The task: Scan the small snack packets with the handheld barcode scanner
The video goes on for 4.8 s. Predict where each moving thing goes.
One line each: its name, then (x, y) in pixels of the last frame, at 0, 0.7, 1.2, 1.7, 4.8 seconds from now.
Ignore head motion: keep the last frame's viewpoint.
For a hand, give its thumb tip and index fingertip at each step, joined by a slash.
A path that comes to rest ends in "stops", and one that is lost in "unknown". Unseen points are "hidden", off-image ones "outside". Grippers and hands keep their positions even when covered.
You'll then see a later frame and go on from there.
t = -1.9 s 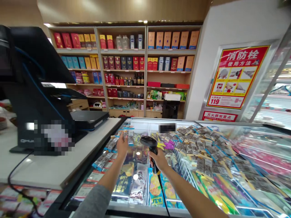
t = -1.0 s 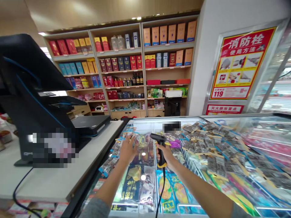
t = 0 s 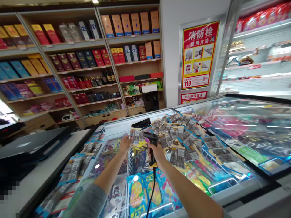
black handheld barcode scanner: (153, 142) (136, 155) (136, 154) (100, 172) (130, 161)
small snack packet with tan edge: (135, 136) (122, 144) (101, 152) (75, 162) hidden
left hand: (133, 137)/(133, 137) (122, 145)/(119, 144) unknown
right hand: (147, 143)/(150, 144) (134, 168)/(136, 165) (132, 163)/(136, 162) (89, 180)/(98, 176) (128, 173)/(131, 172)

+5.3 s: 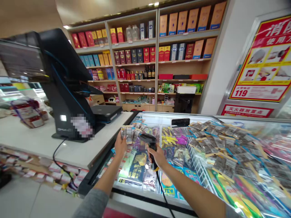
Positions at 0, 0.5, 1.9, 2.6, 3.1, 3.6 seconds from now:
black handheld barcode scanner: (151, 144) (134, 147) (214, 136) (180, 142) (177, 144) (172, 145)
small snack packet with tan edge: (127, 134) (124, 140) hidden hidden hidden hidden
small snack packet with blue edge: hidden hidden (196, 127) (161, 130) (161, 132) (154, 133)
left hand: (125, 136)/(124, 130) (123, 143)/(123, 136) (194, 131)/(193, 129) (163, 133)/(159, 134) (162, 133)/(159, 134) (150, 133)/(149, 130)
right hand: (146, 148)/(149, 148) (130, 147)/(134, 149) (210, 133)/(211, 136) (177, 151)/(180, 152) (175, 153)/(177, 154) (167, 148)/(169, 150)

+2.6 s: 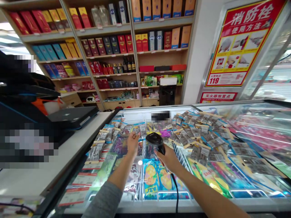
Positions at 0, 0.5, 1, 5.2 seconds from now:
black handheld barcode scanner: (157, 142) (155, 144) (148, 147) (149, 145)
small snack packet with blue edge: (139, 130) (139, 132) (131, 135) hidden
left hand: (140, 133)/(137, 135) (139, 133)/(137, 135) (126, 136)/(125, 132) (135, 133)/(134, 132)
right hand: (154, 152)/(157, 152) (152, 154)/(155, 155) (142, 152)/(146, 152) (146, 155)/(148, 155)

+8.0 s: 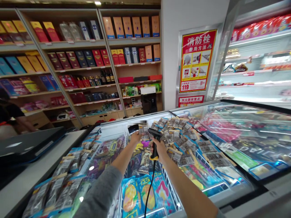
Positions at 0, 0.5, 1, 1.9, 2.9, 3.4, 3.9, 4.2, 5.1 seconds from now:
black handheld barcode scanner: (155, 139) (130, 159) (128, 161) (68, 191) (169, 142) (165, 142) (134, 161) (136, 161) (100, 167)
small snack packet with tan edge: hidden (113, 149) (115, 147) (61, 175) hidden hidden hidden hidden hidden
small snack packet with tan edge: hidden hidden hidden hidden (156, 146) (149, 139) (123, 144) (122, 145) (78, 160)
right hand: (151, 138)/(154, 140) (126, 169)/(129, 169) (125, 173)/(128, 173) (57, 194)/(67, 192) (164, 141)/(168, 144) (161, 143)/(163, 145) (131, 174)/(135, 173) (133, 174)/(136, 173) (91, 180)/(99, 177)

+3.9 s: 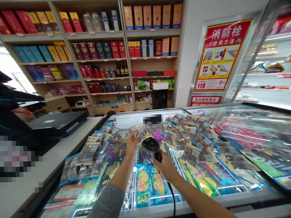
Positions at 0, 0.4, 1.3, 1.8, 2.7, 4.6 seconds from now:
black handheld barcode scanner: (153, 148) (155, 148) (122, 148) (145, 141) (178, 132) (144, 146)
small snack packet with tan edge: (139, 132) (139, 134) (103, 140) (87, 153) hidden hidden
left hand: (139, 134)/(137, 131) (139, 135)/(135, 130) (101, 140)/(98, 133) (84, 151)/(86, 145) (166, 129)/(162, 124) unknown
right hand: (151, 158)/(153, 158) (151, 159)/(153, 159) (116, 157)/(121, 156) unknown

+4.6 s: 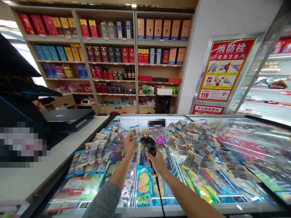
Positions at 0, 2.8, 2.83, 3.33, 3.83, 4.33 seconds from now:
black handheld barcode scanner: (150, 145) (157, 143) (157, 144) (158, 145) (150, 142) (107, 151)
small snack packet with tan edge: hidden hidden hidden (144, 132) (137, 131) (98, 141)
right hand: (145, 152)/(148, 152) (155, 152)/(156, 151) (155, 153)/(155, 152) (155, 154)/(157, 154) (145, 147)/(148, 147) (101, 153)/(105, 153)

